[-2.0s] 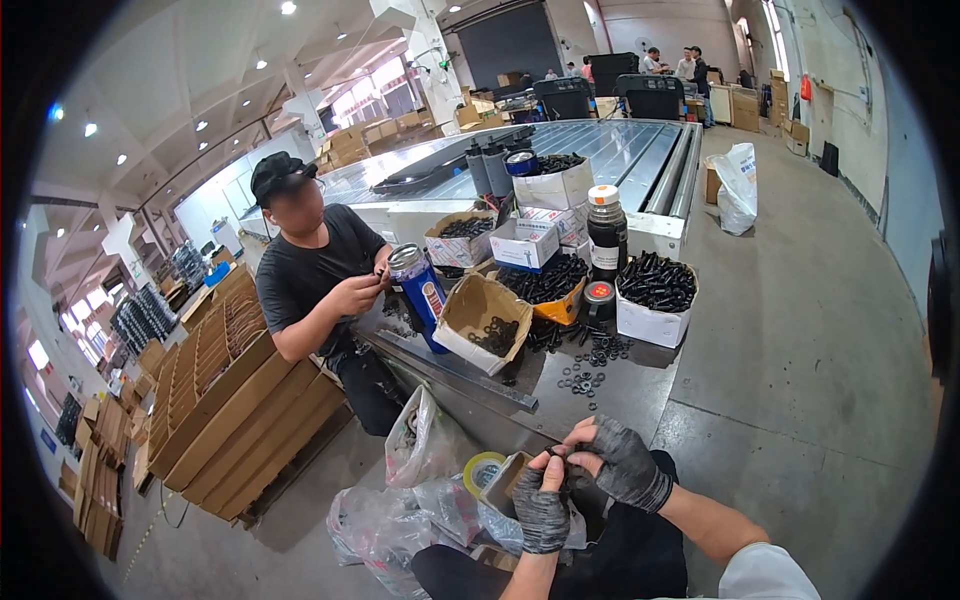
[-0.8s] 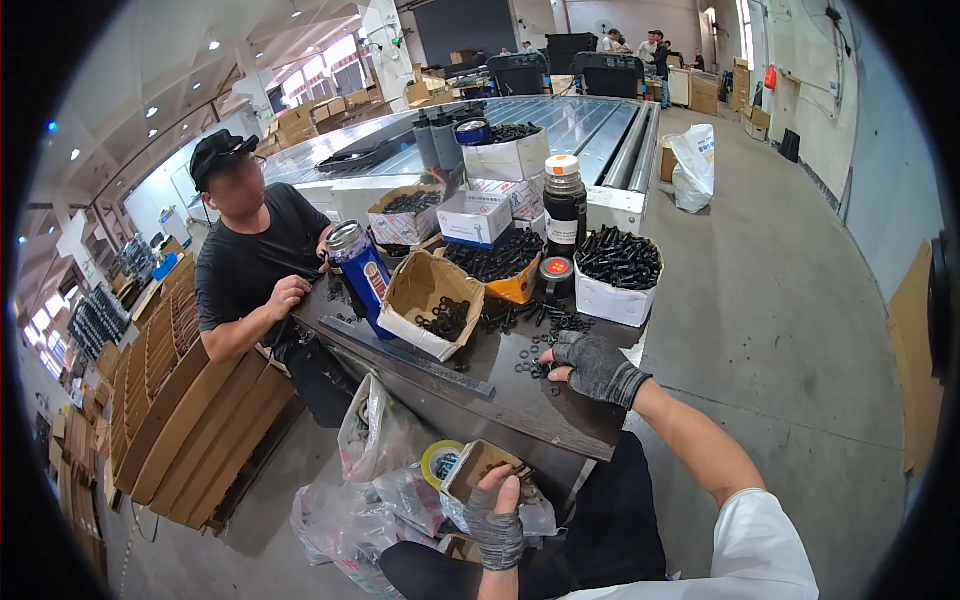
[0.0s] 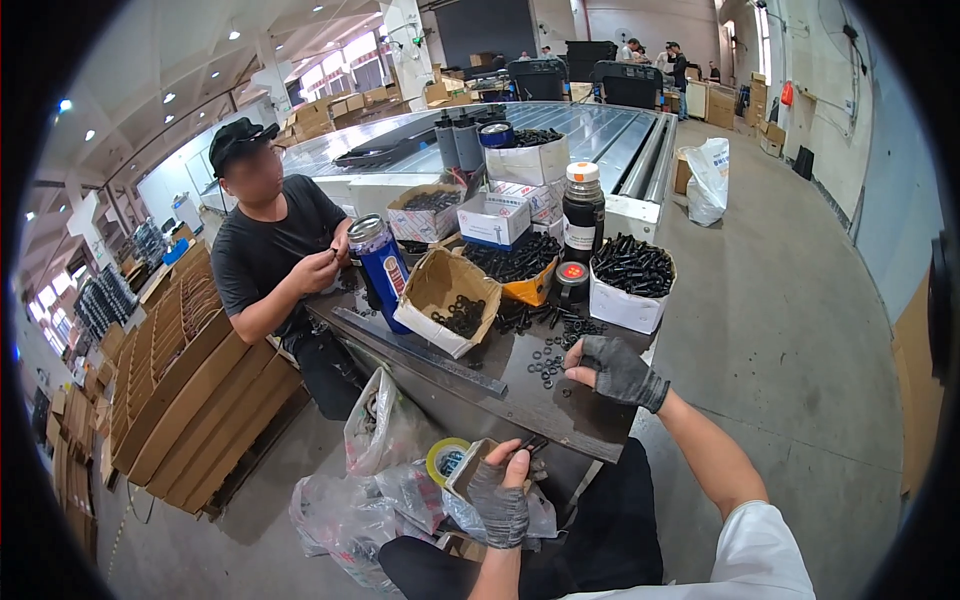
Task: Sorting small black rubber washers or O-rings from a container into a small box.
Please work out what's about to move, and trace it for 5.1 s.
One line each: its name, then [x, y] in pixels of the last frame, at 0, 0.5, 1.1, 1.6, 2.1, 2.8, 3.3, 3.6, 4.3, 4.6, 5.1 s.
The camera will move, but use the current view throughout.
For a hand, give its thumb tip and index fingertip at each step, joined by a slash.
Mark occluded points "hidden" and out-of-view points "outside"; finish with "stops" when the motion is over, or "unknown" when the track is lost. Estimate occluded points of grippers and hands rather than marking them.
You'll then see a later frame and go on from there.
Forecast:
bunch of black bolts with washers: [534, 447] [535, 426] [536, 429] [540, 438] [542, 455] [536, 462] [536, 464] [543, 455] [541, 449] [543, 447] [549, 452]
left hand: [523, 454]/[518, 443] [532, 437]/[524, 428] [531, 439]/[522, 429] [536, 445]/[529, 437] [526, 457]/[529, 447] [523, 463]/[527, 452] [522, 465]/[527, 455] [528, 454]/[532, 443] [529, 455]/[536, 446] [529, 450]/[541, 441] [533, 455]/[545, 445]
right hand: [571, 378]/[572, 370] [560, 430]/[565, 423] [554, 439]/[563, 429] [559, 440]/[558, 431] [593, 381]/[589, 364] [581, 364]/[575, 352] [581, 365]/[577, 354] [579, 385]/[580, 374] [553, 442]/[546, 429] [561, 442]/[535, 429] [556, 441]/[547, 426]

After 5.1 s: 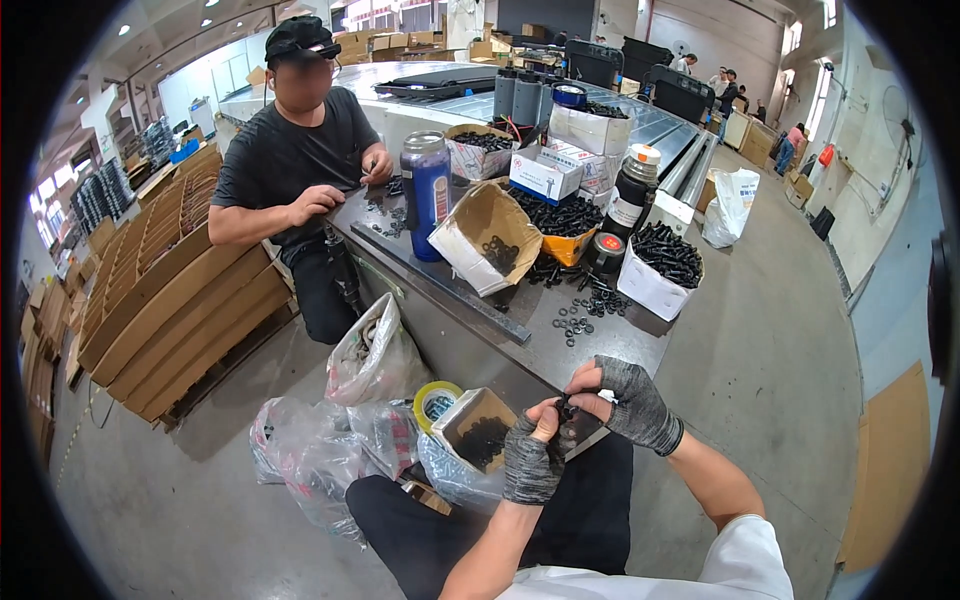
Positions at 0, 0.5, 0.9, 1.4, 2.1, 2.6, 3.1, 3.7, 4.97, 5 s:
bunch of black bolts with washers: [566, 409] [550, 451] [532, 489] [524, 490] [507, 490] hidden hidden hidden hidden hidden
left hand: [547, 410]/[558, 402] [535, 444]/[546, 434] [528, 481]/[536, 474] [519, 490]/[525, 478] [504, 495]/[500, 483] [485, 488]/[489, 485] [487, 489]/[491, 484] [544, 491]/[546, 475] [544, 465]/[552, 458] [545, 465]/[553, 458]
right hand: [579, 399]/[575, 381] [561, 441]/[554, 429] [534, 480]/[530, 472] [523, 481]/[519, 474] [513, 482]/[511, 474] [467, 462]/[458, 447] [485, 469]/[473, 447] [582, 353]/[590, 327] [606, 322]/[595, 295] [604, 314]/[596, 289]

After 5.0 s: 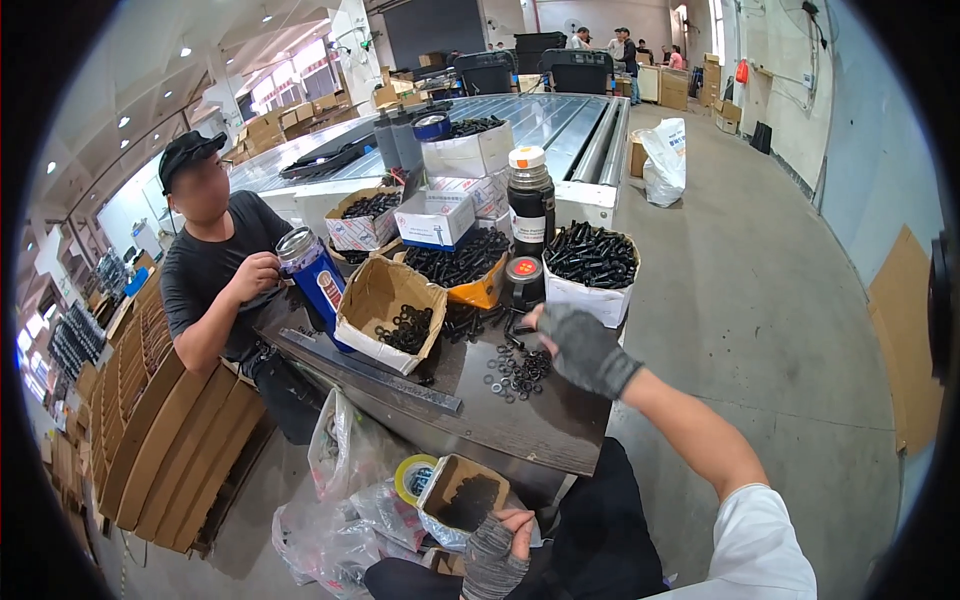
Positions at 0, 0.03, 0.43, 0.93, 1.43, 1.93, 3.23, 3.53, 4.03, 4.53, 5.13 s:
bunch of black bolts with washers: [514, 331] [518, 327] [508, 322] [514, 301] [529, 503] [518, 525] [504, 529] [501, 526] [508, 489] [507, 495] [507, 500]
left hand: [521, 523]/[527, 515] [522, 523]/[528, 515] [529, 528]/[528, 519] [528, 522]/[521, 506] [532, 521]/[519, 517] [503, 524]/[496, 513] [495, 532]/[493, 522] [495, 532]/[491, 522] [498, 498]/[493, 487] [499, 505]/[497, 491] [497, 508]/[502, 495]
right hand: [542, 357]/[519, 334] [538, 348]/[520, 326] [509, 338]/[511, 322] [512, 325]/[499, 309] [528, 511]/[517, 491] [531, 534]/[509, 522] [529, 416]/[513, 392] [532, 438]/[520, 417] [545, 470]/[538, 462] [522, 493]/[517, 485] [518, 487]/[513, 479]

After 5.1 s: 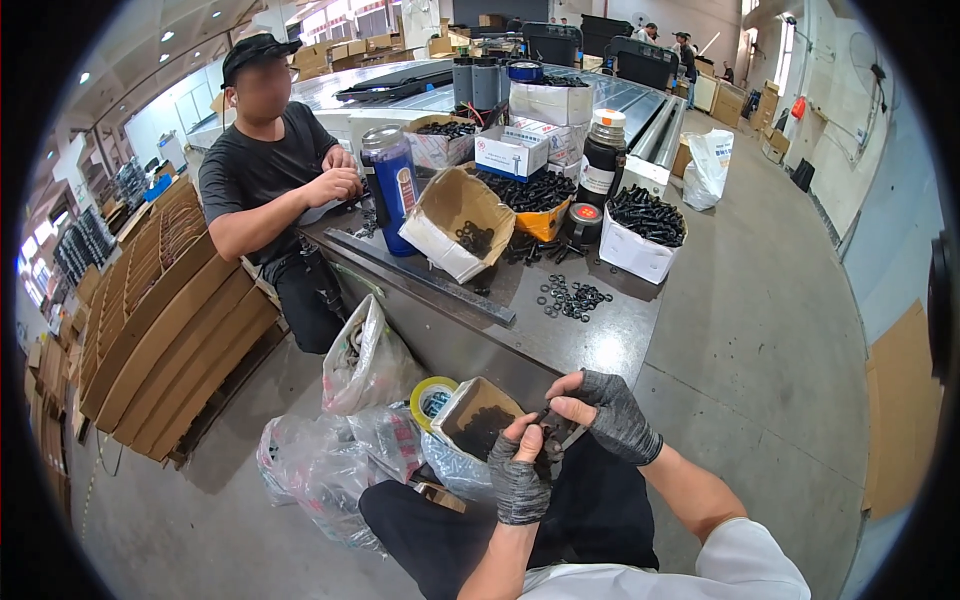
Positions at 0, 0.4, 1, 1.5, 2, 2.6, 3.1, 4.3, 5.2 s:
bunch of black bolts with washers: [543, 418] [546, 425] [535, 431] [536, 432] [545, 440] [553, 453] [547, 442] [533, 454] hidden
left hand: [531, 426]/[534, 416] [536, 433]/[541, 425] [523, 432]/[532, 423] [524, 432]/[531, 424] [524, 434]/[531, 427] [533, 441]/[545, 438] [529, 441]/[543, 435] [527, 461]/[533, 454] [492, 489]/[495, 483]
right hand: [559, 403]/[554, 397] [554, 412]/[545, 409] [562, 329]/[554, 312] [573, 380]/[566, 364] [558, 414]/[553, 405] [559, 425]/[546, 422] [556, 435]/[547, 423] [540, 455]/[535, 437] [479, 432]/[466, 422]

